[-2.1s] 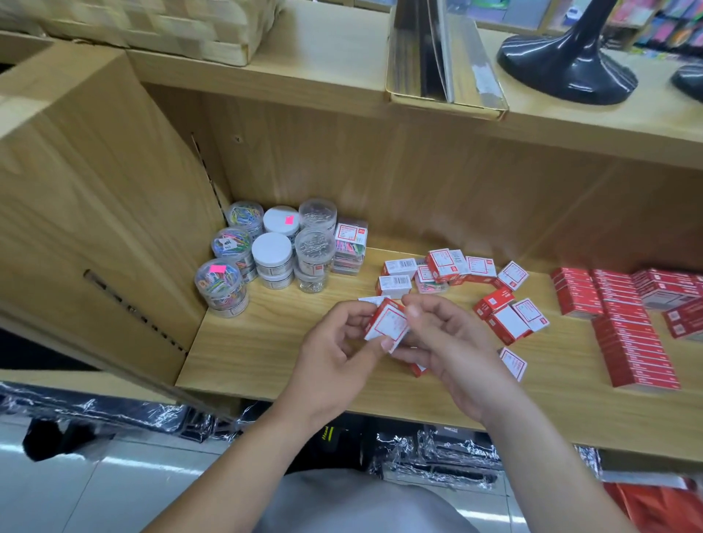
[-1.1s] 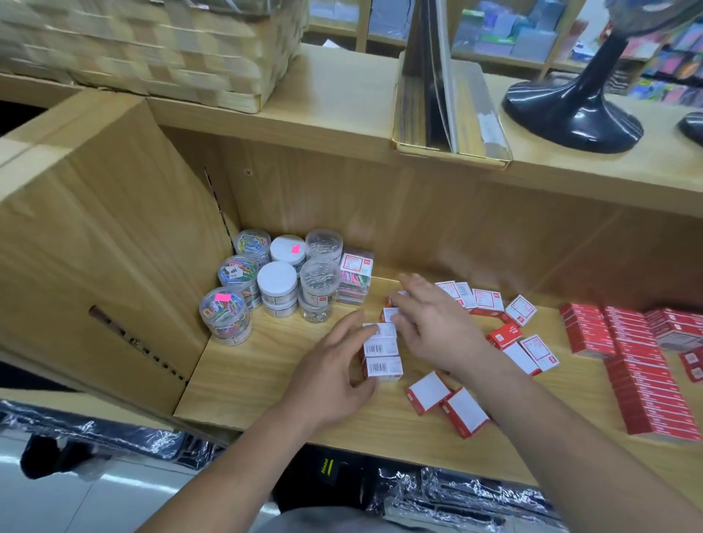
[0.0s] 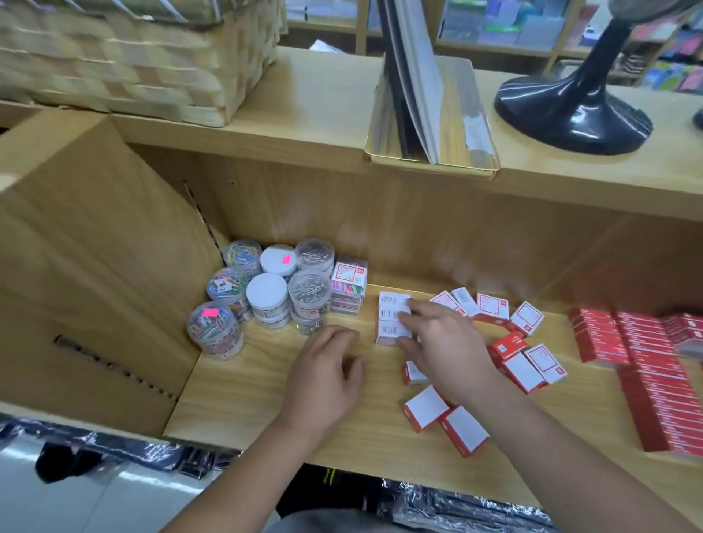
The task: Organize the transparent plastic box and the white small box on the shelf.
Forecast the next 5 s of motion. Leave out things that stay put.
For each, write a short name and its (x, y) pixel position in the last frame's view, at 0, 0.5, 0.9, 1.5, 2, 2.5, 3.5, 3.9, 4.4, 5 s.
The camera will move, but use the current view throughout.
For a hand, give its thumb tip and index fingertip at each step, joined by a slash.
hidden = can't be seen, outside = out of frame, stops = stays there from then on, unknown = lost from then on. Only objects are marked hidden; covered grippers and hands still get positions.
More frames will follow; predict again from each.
small white and red box: (394, 301) (386, 282) stops
small white and red box: (392, 314) (384, 295) stops
small white and red box: (391, 331) (380, 311) stops
small white and red box: (414, 357) (419, 362) (419, 362) (419, 362) (419, 362) (419, 362) (419, 362) (419, 362) (419, 362) (390, 372)
small white and red box: (415, 373) (415, 373) (415, 373) (415, 373) (415, 373) (415, 373) (415, 373) (415, 373) (411, 375) (366, 388)
transparent plastic box of colored clips: hidden hidden (444, 323) (448, 327) (358, 346) (343, 346) (339, 334) stops
small white and red box: (444, 302) (457, 314) (468, 323) (470, 318) (467, 327) stops
left hand: (358, 362)/(356, 339) (375, 357)/(374, 338) (439, 331)/(430, 327) (450, 333)/(442, 310) (354, 349)/(344, 330) (326, 383)/(323, 359) (371, 370)/(375, 358) (352, 379)/(356, 364) (394, 391)/(407, 364) (360, 412)/(346, 370)
right hand: (401, 340)/(404, 324) (404, 307)/(409, 287) (468, 350)/(471, 331) (469, 333)/(477, 312) (373, 345)/(376, 331) (350, 338)/(369, 344) (387, 321)/(399, 304) (386, 313)/(384, 295) (417, 318)/(415, 305) (408, 375)/(410, 364)

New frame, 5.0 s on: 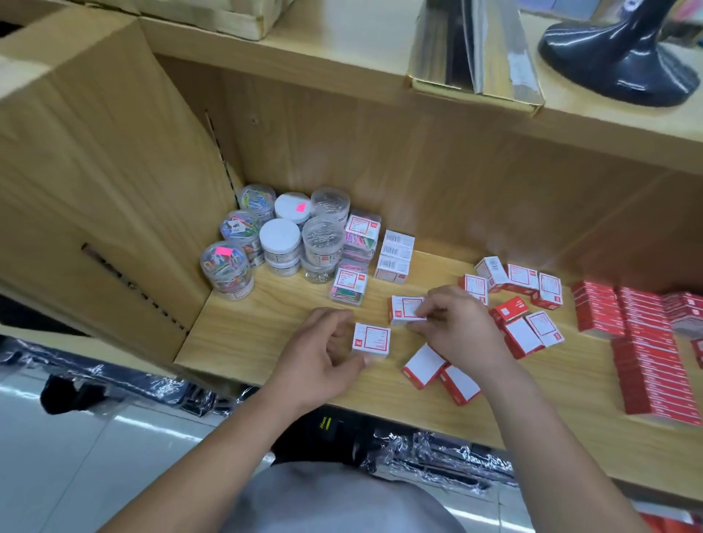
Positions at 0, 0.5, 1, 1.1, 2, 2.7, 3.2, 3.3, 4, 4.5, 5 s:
small white and red box: (408, 309) (406, 306) (386, 311) (388, 317) (391, 278) stops
small white and red box: (371, 340) (362, 347) (363, 343) (356, 344) (389, 295) stops
small white and red box: (460, 384) (460, 384) (460, 384) (460, 384) (460, 384) (465, 381) (429, 351) (423, 350) (432, 347) (405, 325) (391, 321)
small white and red box: (424, 366) (424, 366) (424, 366) (424, 366) (424, 366) (415, 357) (371, 363) (370, 363) (368, 356) (361, 348) (381, 337)
left hand: (368, 356)/(356, 318) (362, 361)/(354, 334) (355, 356)/(359, 330) (345, 353)/(345, 333) (351, 308)/(350, 299) (413, 368)/(423, 341) (376, 373)/(368, 337) (377, 375)/(367, 338) (382, 375)/(369, 335) (358, 362)/(353, 342) (368, 347)/(372, 330)
right hand: (415, 328)/(418, 317) (405, 310)/(418, 294) (374, 321)/(380, 299) (376, 322)/(375, 304) (386, 303)/(387, 284) (445, 390)/(460, 359) (436, 348)/(430, 350) (437, 346)/(428, 351) (438, 358)/(445, 343) (397, 326)/(407, 302) (382, 362)/(399, 352)

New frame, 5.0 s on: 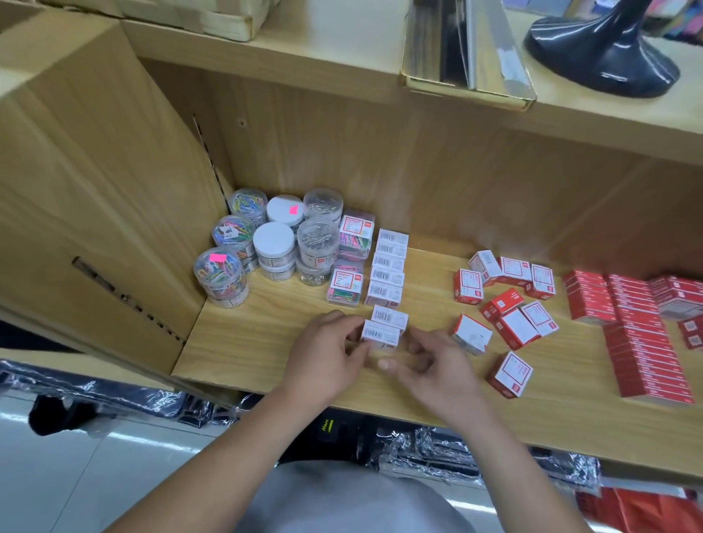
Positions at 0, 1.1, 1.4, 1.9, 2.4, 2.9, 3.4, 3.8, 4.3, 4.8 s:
small white and red box: (389, 319) (384, 301) stops
small white and red box: (380, 335) (385, 320) stops
small white and red box: (471, 334) (479, 339) (477, 314) (395, 321) (385, 295) (364, 276) (361, 303) (375, 344) (379, 340) hidden
small white and red box: (510, 375) (523, 375) (538, 355) (453, 313) (428, 297) (424, 237) (399, 225) stops
left hand: (368, 346)/(371, 329) (469, 343)/(491, 312) (481, 324)/(477, 315) (374, 304)/(389, 318) (385, 295)/(380, 293) (363, 288)/(370, 267) (357, 315)/(357, 293) (366, 359)/(369, 330) (368, 352)/(374, 330) (468, 316)/(485, 282)
right hand: (383, 360)/(399, 349) (485, 397)/(506, 353) (506, 354)/(506, 360) (467, 295)/(441, 307) (419, 326)/(433, 283) (417, 245)/(422, 226) (403, 231)/(417, 226) (414, 247)/(425, 241) (387, 358)/(383, 341) (514, 340)/(532, 322)

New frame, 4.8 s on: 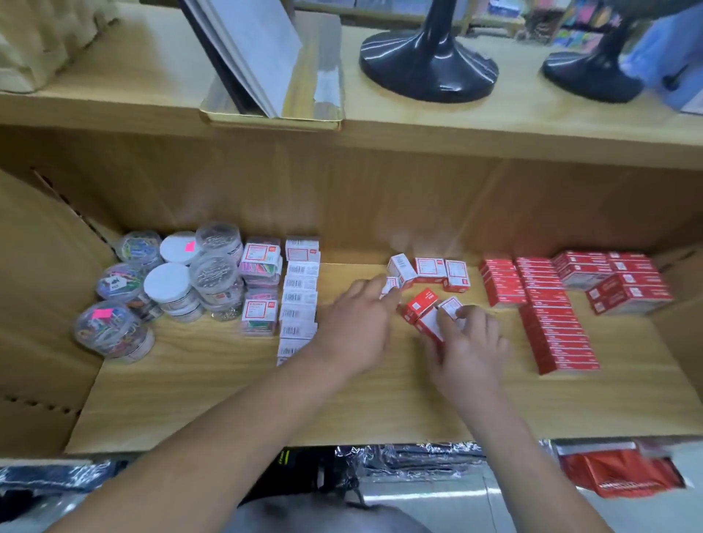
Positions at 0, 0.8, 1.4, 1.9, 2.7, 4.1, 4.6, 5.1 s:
small white and red box: (433, 325) (416, 341) (320, 293) (293, 311) (306, 265) (299, 255) stops
small white and red box: (390, 287) (366, 326) (293, 317) (282, 320) (263, 324) (300, 284) (301, 272) (297, 269)
left hand: (383, 326)/(396, 288) (378, 340)/(370, 313) (293, 324)/(285, 301) (284, 324)/(279, 291) (264, 341)/(243, 309) (258, 307)/(260, 282) (255, 339)/(256, 311) (372, 316)/(374, 309)
right hand: (433, 340)/(448, 319) (399, 358)/(418, 331) (299, 317)/(316, 290) (303, 326)/(304, 292) (319, 278)/(316, 256) (305, 295)/(312, 274) (306, 286)/(303, 275) (430, 299)/(429, 291)

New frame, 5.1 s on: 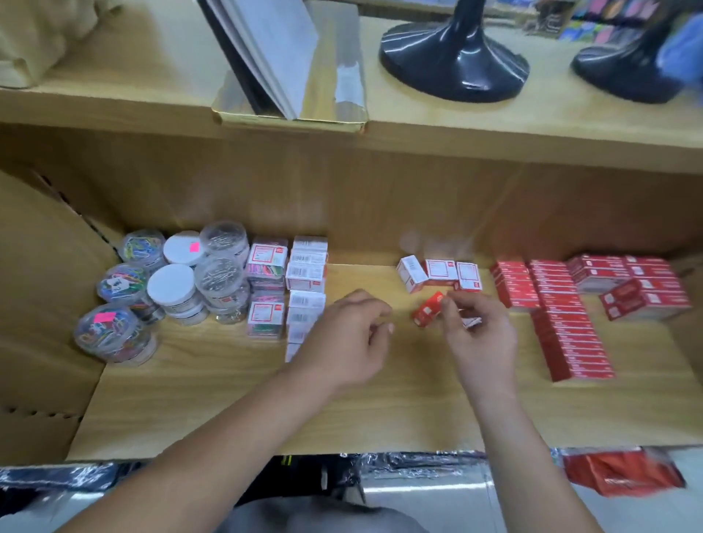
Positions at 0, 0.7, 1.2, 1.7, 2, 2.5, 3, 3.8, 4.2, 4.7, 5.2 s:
small white and red box: (469, 319) (401, 317) (341, 311) (313, 296) (305, 290) stops
small white and red box: (428, 309) (344, 326) (266, 334) (252, 337) (271, 325) (307, 308) stops
small white and red box: (412, 273) (412, 273) (412, 273) (412, 273) (412, 273) (412, 273) (412, 273) (412, 272) (412, 299) (323, 345) (291, 331)
small white and red box: (440, 271) (440, 271) (440, 271) (440, 271) (440, 271) (440, 271) (440, 271) (440, 271) (443, 297) (373, 332) (365, 330)
small white and red box: (468, 277) (468, 277) (468, 277) (468, 277) (468, 277) (468, 277) (468, 277) (465, 278) (471, 294) (440, 311) (398, 334)
left hand: (386, 324)/(387, 315) (343, 336)/(333, 315) (279, 348)/(267, 310) (271, 351)/(249, 317) (284, 340)/(274, 314) (295, 324)/(290, 318) (258, 337)/(259, 323) (406, 310)/(414, 293) (399, 294)/(414, 279) (319, 357)/(324, 330) (286, 350)/(281, 324)
right hand: (445, 306)/(444, 298) (391, 338)/(403, 310) (343, 323)/(345, 291) (311, 311)/(320, 282) (302, 303)/(308, 292) (315, 321)/(315, 314) (307, 320)/(310, 312) (449, 288)/(462, 271) (443, 318)/(451, 296) (370, 353)/(380, 315) (355, 352)/(371, 321)

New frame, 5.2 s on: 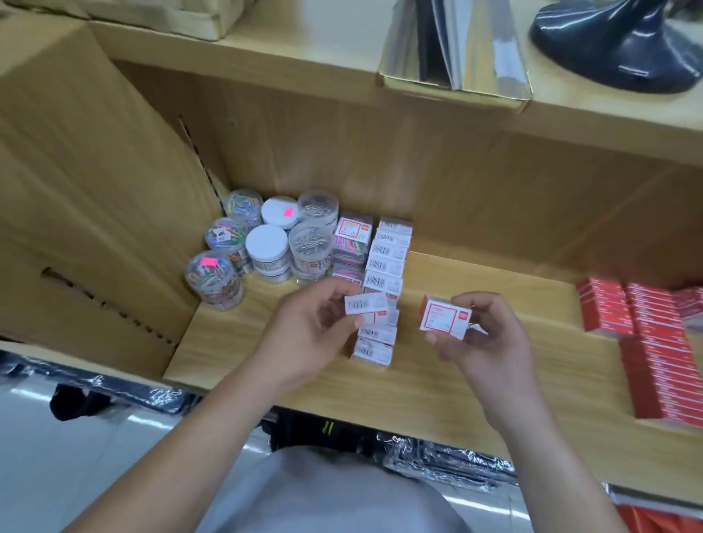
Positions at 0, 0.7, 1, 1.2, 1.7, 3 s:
small white and red box: (367, 306) (383, 300) stops
small white and red box: (445, 318) (384, 321) stops
small white and red box: (476, 329) (480, 338) (480, 338) (480, 338) (482, 336) (378, 341)
left hand: (362, 322)/(363, 296) (368, 336)/(375, 308) (367, 331)/(375, 304) (367, 333)/(376, 306) (333, 351)/(339, 323) (365, 353)/(370, 324)
right hand: (429, 338)/(453, 310) (386, 335)/(406, 305) (383, 334)/(378, 321) (380, 337)/(377, 320) (472, 346)/(484, 339) (385, 360)/(383, 344)

